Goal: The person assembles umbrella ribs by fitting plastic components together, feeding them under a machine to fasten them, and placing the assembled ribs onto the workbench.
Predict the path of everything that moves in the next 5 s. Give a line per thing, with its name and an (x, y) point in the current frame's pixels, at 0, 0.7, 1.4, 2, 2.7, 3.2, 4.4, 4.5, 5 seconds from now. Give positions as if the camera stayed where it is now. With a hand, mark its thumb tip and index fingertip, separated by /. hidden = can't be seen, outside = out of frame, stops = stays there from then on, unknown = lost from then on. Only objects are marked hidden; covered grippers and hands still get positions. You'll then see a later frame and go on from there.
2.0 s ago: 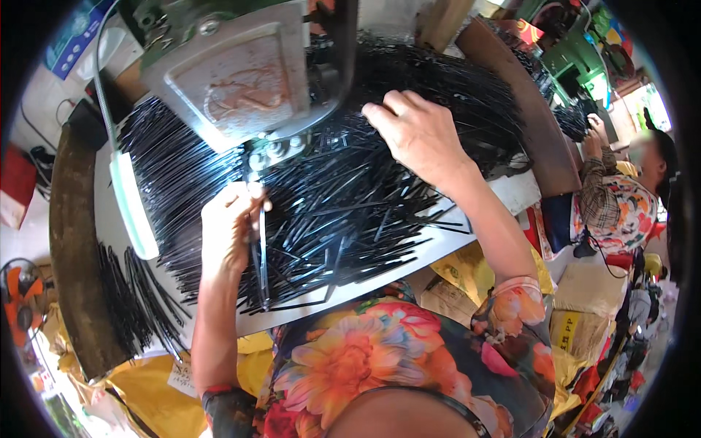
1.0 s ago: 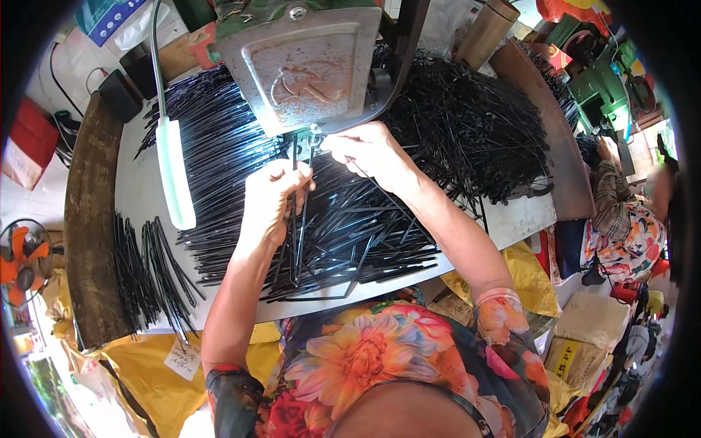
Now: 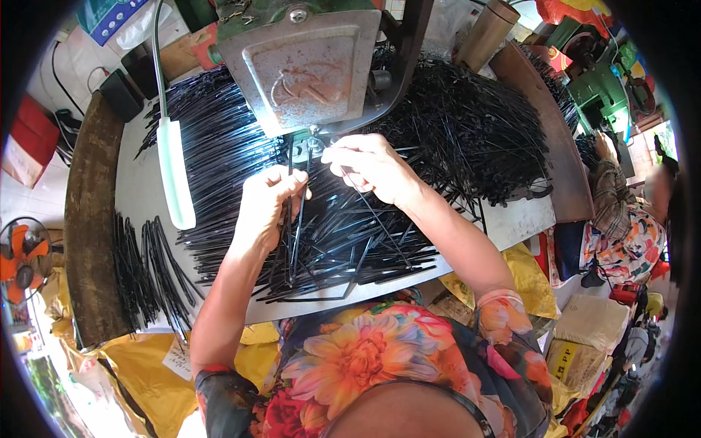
black folding umbrella rib: (295, 222) (304, 217) (306, 213) (298, 215) (293, 213) (298, 215) (291, 232) (254, 251) (163, 261)
thin black rib rod: (375, 215) (346, 219) (330, 213) (320, 219) (313, 211) (322, 218) (317, 236) (271, 247) hidden
left hand: (306, 174)/(304, 187) (310, 166)/(309, 176) (309, 165)/(312, 170) (305, 164)/(302, 171) (299, 166)/(299, 172) (306, 163)/(306, 173) (290, 173)/(291, 177) (253, 194)/(255, 198) (177, 277)/(148, 266)
right hand: (331, 152)/(329, 163) (321, 148)/(326, 165) (326, 151)/(323, 162) (441, 117)/(436, 121) (433, 118)/(430, 114) (435, 117)/(436, 115) (456, 112)/(449, 107) (455, 114)/(448, 111) (439, 112)/(432, 111)

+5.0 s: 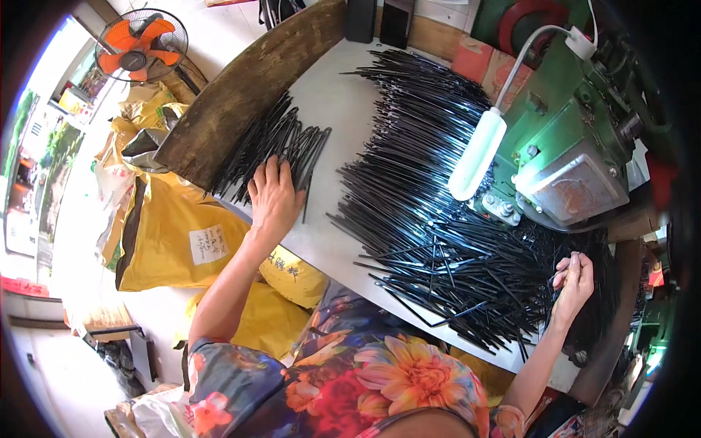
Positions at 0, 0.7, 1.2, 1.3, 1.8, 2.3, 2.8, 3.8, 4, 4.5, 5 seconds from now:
bunch of black umbrella ribs: (268, 151) (255, 143) (255, 146) (255, 146) (253, 144) (266, 144) stops
short black rib strut: hidden hidden hidden hidden hidden hidden hidden (458, 243) (467, 220) (468, 203) (472, 202)
left hand: (297, 192)/(282, 161) (268, 159)/(252, 141) (228, 164)/(206, 181) (228, 164)/(205, 182) (232, 163)/(210, 176) (225, 170)/(212, 175) (427, 208)/(434, 198) (476, 242)/(476, 239) (474, 225)/(474, 224) (477, 206)/(479, 203) (482, 204)/(485, 202)
right hand: (576, 256)/(572, 252) (574, 258)/(569, 254) (570, 256)/(566, 253) (569, 256)/(565, 253) (563, 258)/(560, 257) (546, 266)/(546, 261) (522, 261)/(527, 257) (514, 236)/(509, 242) (510, 227)/(505, 234) stops

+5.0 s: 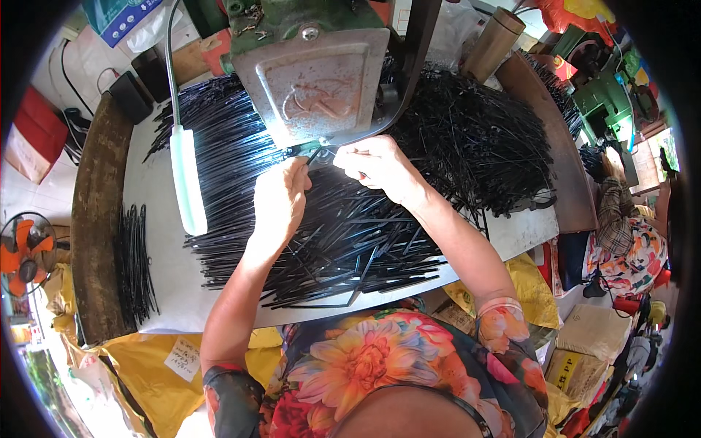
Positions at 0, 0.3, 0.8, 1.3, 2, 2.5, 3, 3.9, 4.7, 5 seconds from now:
short black rib strut: (296, 173) (305, 175) (362, 173) (373, 152) (362, 142) (360, 140) (362, 139) (328, 204) (331, 147) (332, 146)
long black rib channel: hidden hidden hidden (246, 188) (286, 184) (286, 184) (285, 180) (313, 227) (342, 144) (344, 144)
left hand: (304, 168)/(308, 161) (310, 179)/(309, 167) (242, 192)/(243, 186) (249, 191)/(252, 181) (290, 185)/(294, 166) (293, 184)/(296, 166) (288, 186)/(295, 164) (324, 218)/(320, 227) (290, 146)/(300, 152) (292, 149)/(304, 155)
right hand: (342, 160)/(344, 169) (340, 160)/(337, 169) (357, 149)/(353, 160) (366, 157)/(360, 160) (362, 146)/(349, 143) (359, 146)/(347, 144) (360, 144)/(350, 140) (337, 173)/(331, 177) (371, 130)/(358, 132) (373, 132)/(358, 138)

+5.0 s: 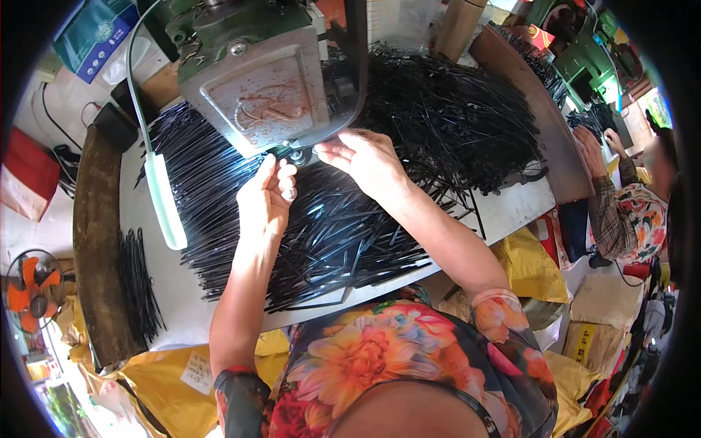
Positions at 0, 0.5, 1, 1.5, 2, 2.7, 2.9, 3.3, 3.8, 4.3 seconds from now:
short black rib strut: (307, 148) (303, 156) (313, 196) (289, 229) (278, 246) (291, 216) (292, 217) (293, 218) (297, 217) (299, 217)
long black rib channel: (318, 143) (317, 150) (320, 181) (286, 232) (275, 252) (280, 229) (281, 228) (282, 227) (287, 224) (291, 224)
thin black rib rod: hidden hidden hidden hidden hidden (369, 199) (368, 199) (364, 201) (355, 227) (332, 224)
left hand: (268, 156)/(282, 161) (265, 162)/(273, 163) (269, 167)/(273, 167) (277, 176)/(280, 184) (281, 193)/(282, 194) (293, 186)/(292, 188) (292, 182)/(293, 185) (294, 182)/(295, 185) (298, 183)/(299, 191) (297, 178)/(297, 182)
right hand: (345, 128)/(332, 135) (336, 133)/(327, 142) (468, 131)/(465, 121) (450, 133)/(450, 128) (338, 177)/(338, 170) (311, 158)/(321, 171) (310, 158)/(319, 171) (307, 157)/(316, 169) (309, 164)/(309, 174) (300, 159)/(309, 178)

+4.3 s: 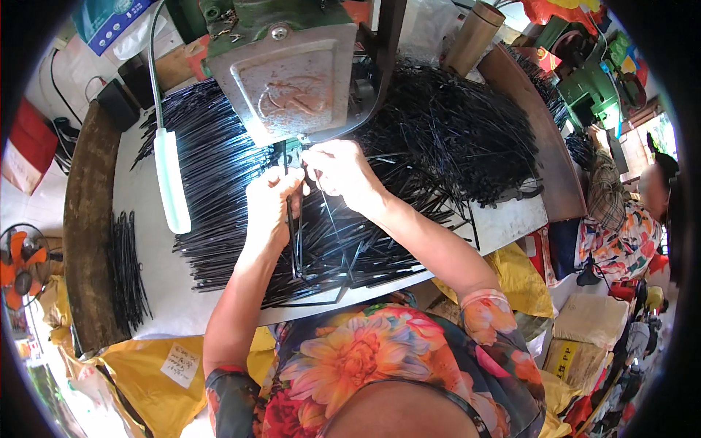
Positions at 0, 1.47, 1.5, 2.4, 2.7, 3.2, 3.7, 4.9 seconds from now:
short black rib strut: hidden hidden hidden (299, 213) (288, 221) (276, 179) (281, 169) (286, 175)
left hand: (301, 174)/(301, 178) (290, 196)/(287, 192) (290, 197)/(288, 192) (303, 218)/(307, 210) (290, 224)/(296, 209) (278, 183)/(279, 169) (284, 171)/(283, 162) (288, 179)/(289, 168)
right hand: (308, 155)/(314, 174) (419, 141)/(418, 148) (421, 146)/(421, 153) (424, 145)/(426, 144) (430, 160)/(434, 163) (345, 184)/(345, 186) (331, 156)/(325, 162) (324, 174)/(322, 184)

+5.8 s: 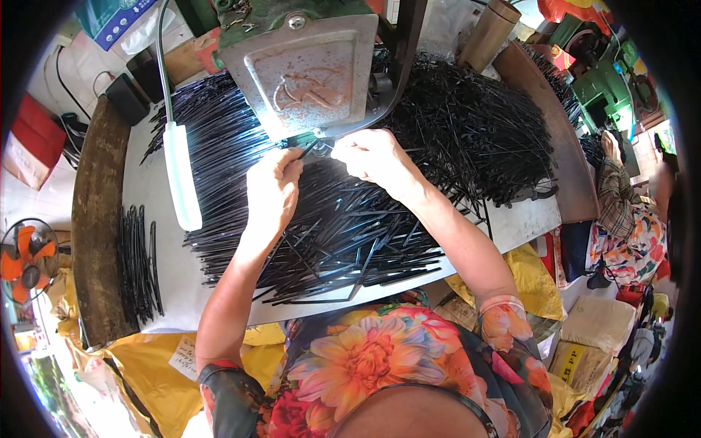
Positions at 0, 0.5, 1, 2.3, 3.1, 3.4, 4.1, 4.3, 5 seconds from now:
short black rib strut: (298, 160) (297, 157) (340, 184) (378, 143) (370, 131) (371, 131) (299, 174) (328, 178) (324, 140)
long black rib channel: hidden hidden hidden (251, 181) (285, 173) (286, 171) (286, 202) (315, 207) (336, 137)
left hand: (298, 163)/(299, 150) (297, 162)/(300, 152) (351, 207)/(346, 184) (261, 188)/(272, 171) (294, 171)/(297, 153) (295, 169)/(297, 153) (286, 202)/(288, 206) (318, 215)/(317, 225) (285, 142)/(299, 148)
right hand: (341, 151)/(344, 163) (338, 149)/(342, 161) (335, 158)/(332, 168) (359, 153)/(359, 150) (358, 133)/(352, 132) (356, 132)/(350, 133) (339, 170)/(345, 176) (314, 184)/(317, 190) (363, 123)/(352, 127)

